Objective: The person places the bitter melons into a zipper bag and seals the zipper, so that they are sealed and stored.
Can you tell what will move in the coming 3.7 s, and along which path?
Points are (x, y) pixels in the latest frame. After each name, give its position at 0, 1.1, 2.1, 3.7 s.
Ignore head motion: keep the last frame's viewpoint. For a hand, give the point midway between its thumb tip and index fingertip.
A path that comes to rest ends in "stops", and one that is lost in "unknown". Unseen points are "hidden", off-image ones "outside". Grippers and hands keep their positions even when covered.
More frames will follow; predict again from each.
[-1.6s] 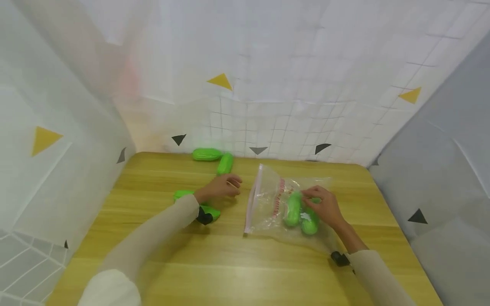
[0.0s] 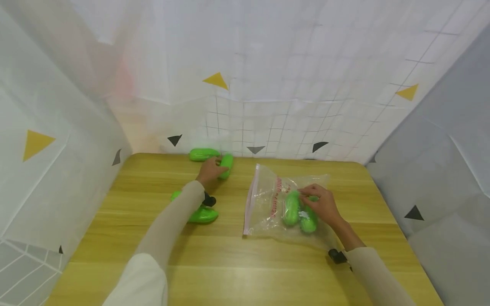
green bitter melon: (226, 167) (229, 168) (240, 176) (257, 202)
left hand: (230, 163) (235, 165) (243, 173) (258, 197)

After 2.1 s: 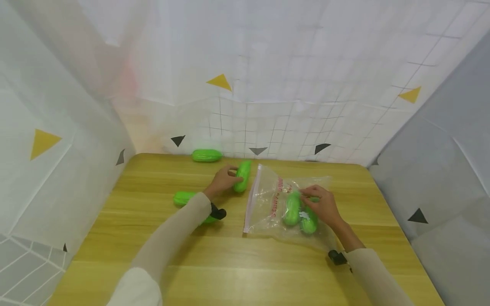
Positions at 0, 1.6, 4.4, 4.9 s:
green bitter melon: (243, 177) (259, 202) hidden hidden
left hand: (245, 174) (260, 197) unknown

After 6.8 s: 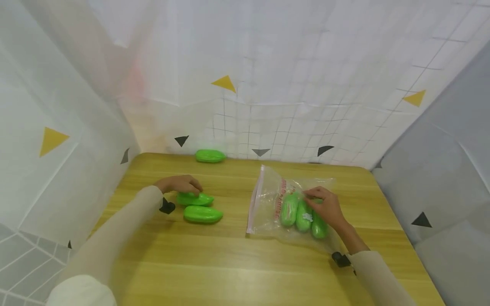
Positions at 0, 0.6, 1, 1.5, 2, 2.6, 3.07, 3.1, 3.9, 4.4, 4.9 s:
green bitter melon: (194, 199) (195, 198) (198, 189) (201, 188) (204, 188) (216, 186) (229, 187) (231, 187) (249, 195) (260, 199) (266, 203)
left hand: (206, 192) (205, 194) (207, 183) (210, 179) (210, 181) (222, 179) (235, 181) (236, 181) (255, 188) (261, 193) (272, 195)

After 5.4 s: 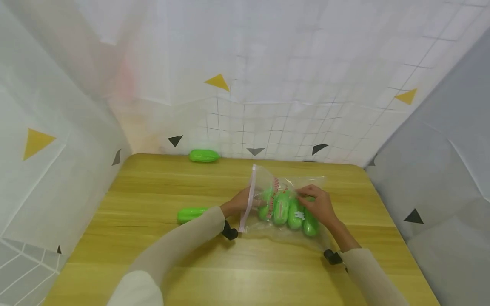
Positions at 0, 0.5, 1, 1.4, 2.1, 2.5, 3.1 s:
left hand: (269, 196) (270, 198) (270, 198) (271, 199) (260, 189) (236, 170) (210, 155)

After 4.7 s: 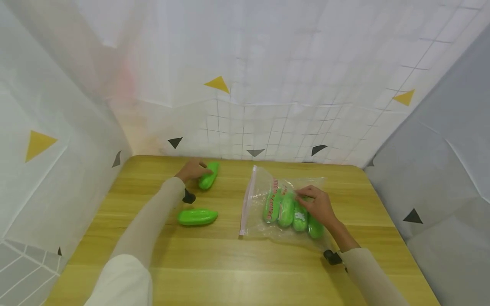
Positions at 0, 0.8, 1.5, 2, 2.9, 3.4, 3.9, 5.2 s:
green bitter melon: (208, 176) (219, 181) (237, 192) (243, 195) (256, 201) stops
left hand: (214, 170) (223, 173) (243, 184) (246, 189) (258, 192) (262, 192) (261, 192) (255, 195)

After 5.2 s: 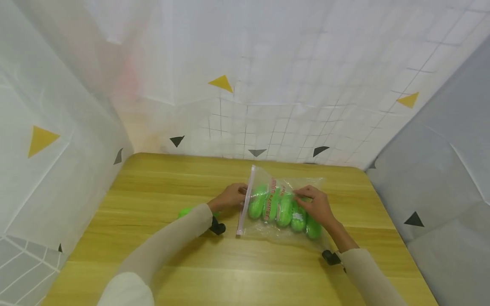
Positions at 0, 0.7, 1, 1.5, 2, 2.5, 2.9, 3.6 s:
green bitter melon: (188, 213) (188, 213) (188, 213) (199, 219) (202, 220) (203, 220) (208, 211) (227, 209)
left hand: (257, 195) (227, 194) (216, 200) (204, 209) (208, 213) (210, 212) (214, 206) (232, 205)

